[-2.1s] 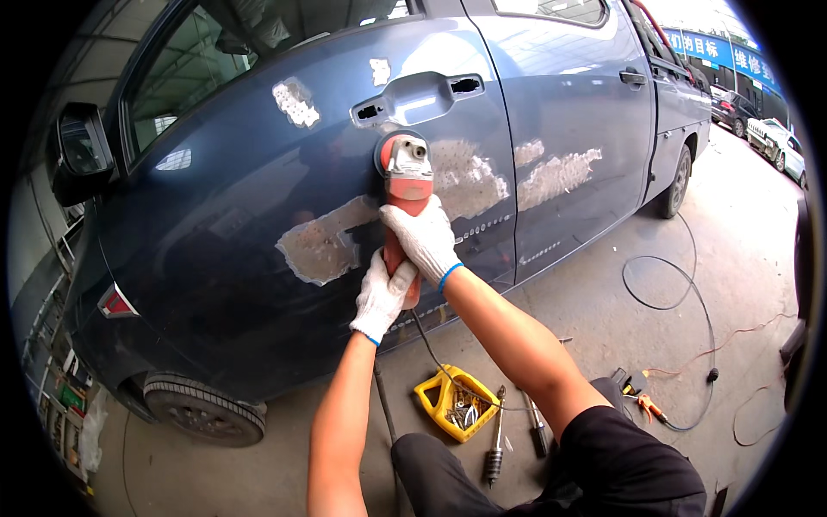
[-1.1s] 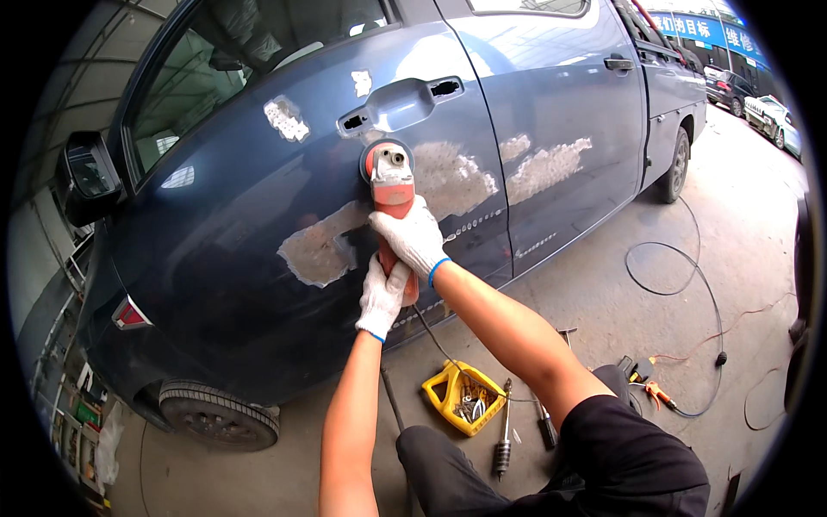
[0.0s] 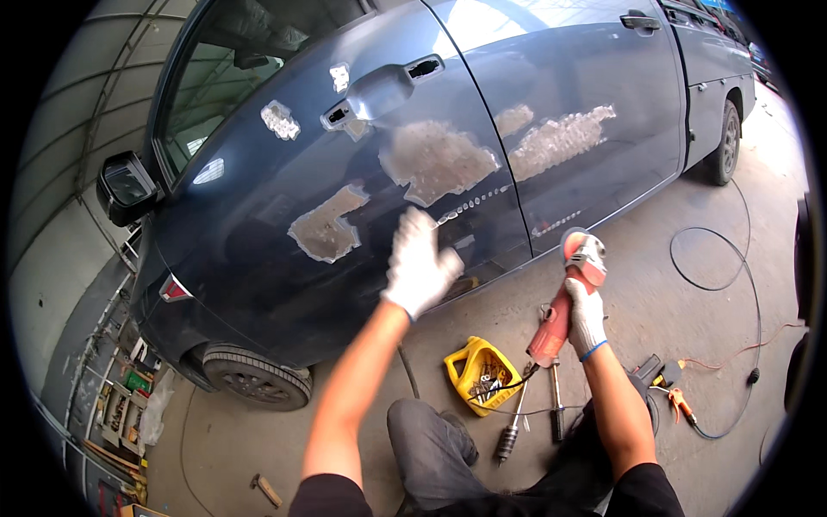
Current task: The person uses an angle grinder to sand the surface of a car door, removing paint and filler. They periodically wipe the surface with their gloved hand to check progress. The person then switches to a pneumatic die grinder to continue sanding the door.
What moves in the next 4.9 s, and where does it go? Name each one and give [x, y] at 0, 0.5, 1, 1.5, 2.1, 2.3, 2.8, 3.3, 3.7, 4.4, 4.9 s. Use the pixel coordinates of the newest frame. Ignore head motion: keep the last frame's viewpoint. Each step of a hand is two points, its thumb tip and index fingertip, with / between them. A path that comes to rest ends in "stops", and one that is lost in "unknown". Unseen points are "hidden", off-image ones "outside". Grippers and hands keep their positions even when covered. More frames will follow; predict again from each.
red corded angle grinder: [569, 295] [582, 287] [582, 283] [598, 283] [581, 286] [586, 287] [583, 288] [587, 288] [590, 289] [584, 290] [566, 292]
left hand: [454, 256]/[426, 214] [414, 157]/[386, 125] [413, 186]/[392, 155] [387, 173]/[351, 150] [442, 187]/[428, 150] [339, 198]/[303, 178] [390, 226]/[359, 201] [350, 167]/[305, 160] [361, 192]/[329, 169] [326, 169]/[286, 163] [454, 268]/[432, 241]
right hand: [571, 282]/[572, 277] [584, 277]/[587, 272] [587, 269]/[588, 269] [605, 270]/[598, 276] [590, 268]/[584, 275] [596, 268]/[590, 275] [592, 269]/[584, 279] [596, 266]/[588, 277] [597, 268]/[590, 277] [592, 273]/[586, 282] [567, 280]/[570, 278]

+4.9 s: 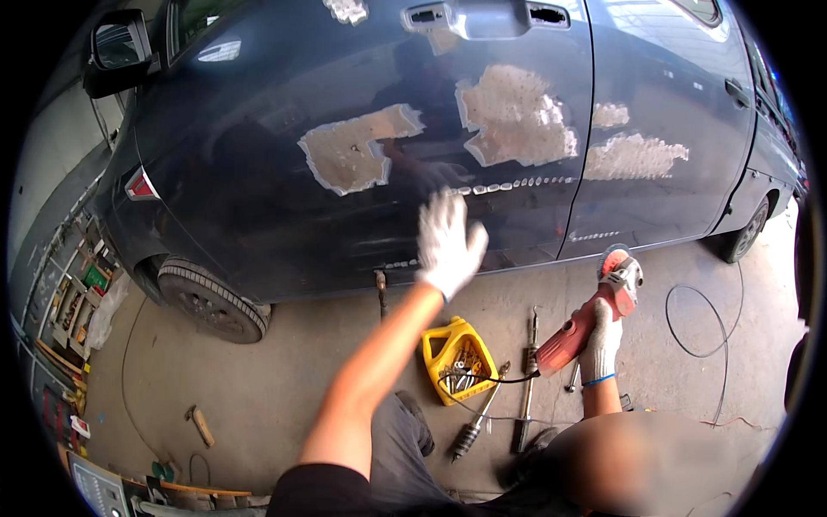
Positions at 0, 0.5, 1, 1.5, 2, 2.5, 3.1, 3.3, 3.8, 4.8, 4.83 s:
red corded angle grinder: [593, 313] [528, 259] [445, 184] [442, 194] [450, 187] [453, 186] [440, 177] [437, 181] [426, 175] [452, 169] [452, 169]
left hand: [492, 246]/[474, 206] [506, 355]/[515, 331] [465, 279]/[444, 246] [463, 277]/[443, 247] [473, 277]/[455, 244] [477, 276]/[459, 245] [467, 265]/[454, 235] [458, 259]/[448, 233] [435, 233]/[452, 224] [464, 232]/[475, 222] [457, 229]/[471, 220]
right hand: [602, 302]/[601, 299] [513, 262]/[515, 247] [416, 198]/[453, 176] [411, 204]/[451, 184] [416, 200]/[458, 178] [418, 199]/[461, 180] [406, 194]/[451, 173] [401, 195]/[446, 176] [394, 193]/[438, 169] [417, 188]/[461, 168] [412, 188]/[457, 167]

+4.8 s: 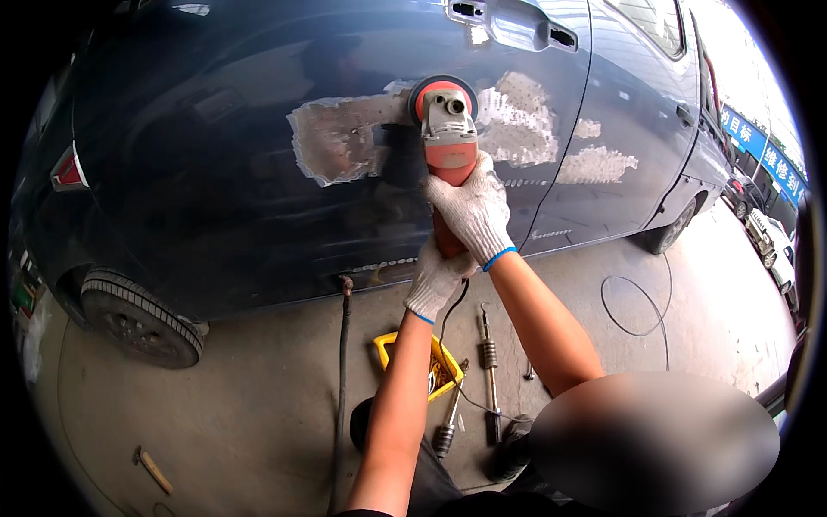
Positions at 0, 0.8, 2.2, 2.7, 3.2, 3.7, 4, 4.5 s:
red corded angle grinder: [450, 164] [442, 157] [457, 158] [477, 176] [534, 235] [569, 308] [604, 312] [608, 313]
left hand: [444, 227]/[453, 218] [460, 226]/[461, 215] [482, 244]/[463, 222] [486, 251]/[468, 236] [528, 319]/[518, 285] [519, 340]/[515, 293] [399, 93]/[353, 55] [333, 111]/[278, 89]
right hand: [424, 180]/[463, 162] [431, 176]/[471, 160] [435, 175]/[473, 159] [446, 184]/[482, 169] [525, 243]/[536, 231] [582, 291]/[569, 295] [622, 294]/[607, 299] [625, 295]/[611, 300]

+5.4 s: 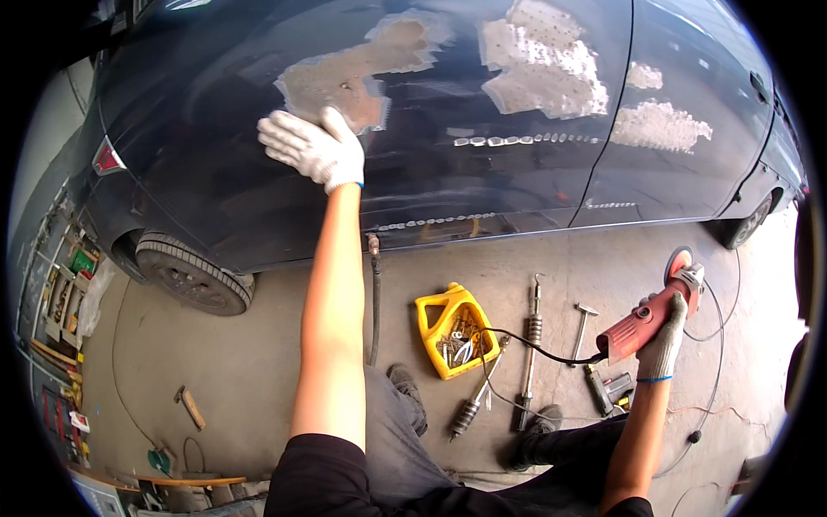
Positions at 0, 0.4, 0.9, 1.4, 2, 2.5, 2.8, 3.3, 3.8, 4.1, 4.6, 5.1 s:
red corded angle grinder: [654, 313] [649, 309] [647, 308] [649, 306] [643, 303] [598, 300] [583, 308] [573, 300] [632, 279] [720, 339] [721, 472] [630, 507]
left hand: [327, 107]/[269, 116] [395, 159]/[349, 131] [480, 72]/[465, 19] [526, 73]/[522, 21] [559, 201]/[569, 156] [544, 372]/[554, 356] [527, 394]/[546, 365] [522, 380]/[529, 350] [539, 374]/[546, 363] [502, 324]/[501, 320] [707, 332]/[727, 318] [450, 400]/[446, 391]
right hand: [677, 292]/[660, 293] [673, 291]/[656, 292] [666, 293]/[651, 292] [663, 294]/[656, 290] [658, 289]/[652, 284] [602, 295]/[604, 282] [582, 303]/[583, 289] [575, 299]/[572, 305] [633, 293]/[627, 273] [729, 331]/[722, 322] [724, 458]/[723, 462] [621, 503]/[628, 514]

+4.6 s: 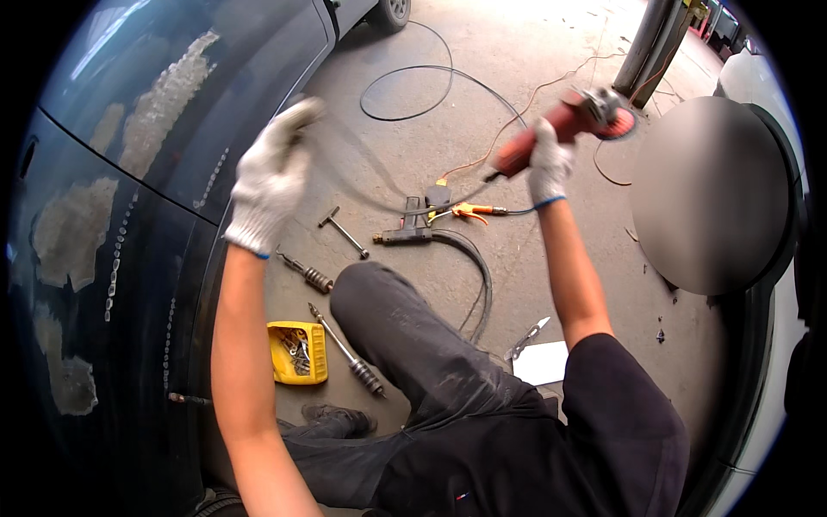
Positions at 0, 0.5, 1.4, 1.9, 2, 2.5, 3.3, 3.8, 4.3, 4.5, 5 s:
red corded angle grinder: [560, 127] [558, 232] [503, 243] [358, 91] [273, 71] [150, 267] [170, 269] [169, 281] [175, 284] [175, 283] [72, 252]
left hand: [292, 150]/[293, 114] [344, 388]/[339, 386] [435, 407]/[432, 415] [266, 318]/[263, 311] [244, 314]/[240, 303] [215, 340]/[214, 307] [230, 336]/[218, 315] [236, 341]/[220, 323] [242, 345]/[227, 337] [247, 344]/[231, 337] [126, 283]/[131, 270]
right hand: [537, 121]/[551, 120] [547, 242]/[567, 236] [494, 260]/[515, 246] [354, 132]/[363, 84] [272, 123]/[283, 73] [138, 296]/[141, 273] [153, 281]/[153, 252] [154, 289]/[156, 265] [160, 293]/[159, 270] [158, 302]/[164, 270] [63, 281]/[75, 243]

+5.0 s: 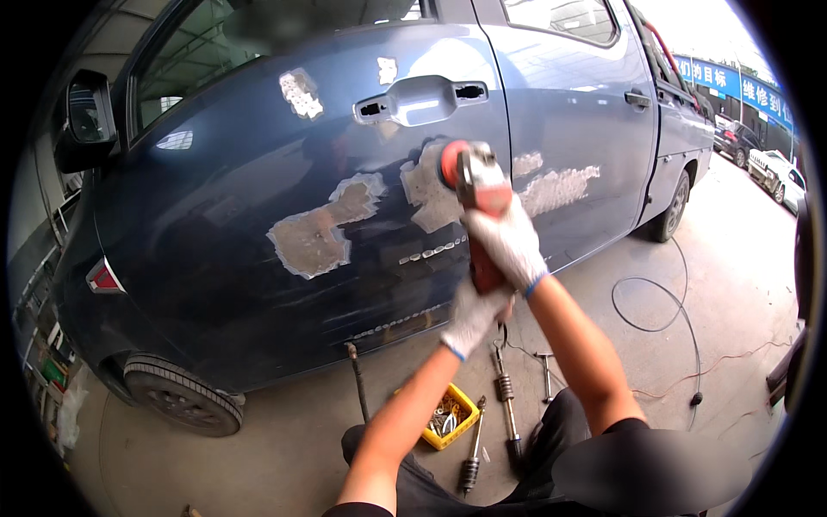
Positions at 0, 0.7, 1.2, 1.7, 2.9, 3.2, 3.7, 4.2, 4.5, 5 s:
red corded angle grinder: [485, 211] [450, 104] [453, 110] [446, 93] [404, 116] [476, 106] [484, 107] [442, 110] [390, 121] [377, 113]
left hand: [514, 285]/[501, 274] [485, 154]/[477, 143] [490, 163]/[481, 153] [483, 142]/[479, 139] [455, 174]/[444, 159] [366, 105]/[333, 73] [363, 115]/[340, 76] [344, 130]/[321, 95] [424, 177]/[392, 155] [434, 170]/[415, 167]
right hand: [468, 216]/[485, 206] [423, 99]/[445, 99] [430, 109]/[459, 101] [421, 93]/[443, 93] [384, 121]/[414, 104] [448, 97]/[469, 93] [458, 101]/[486, 94] [416, 110]/[437, 107] [367, 129]/[404, 104] [347, 127]/[386, 104]

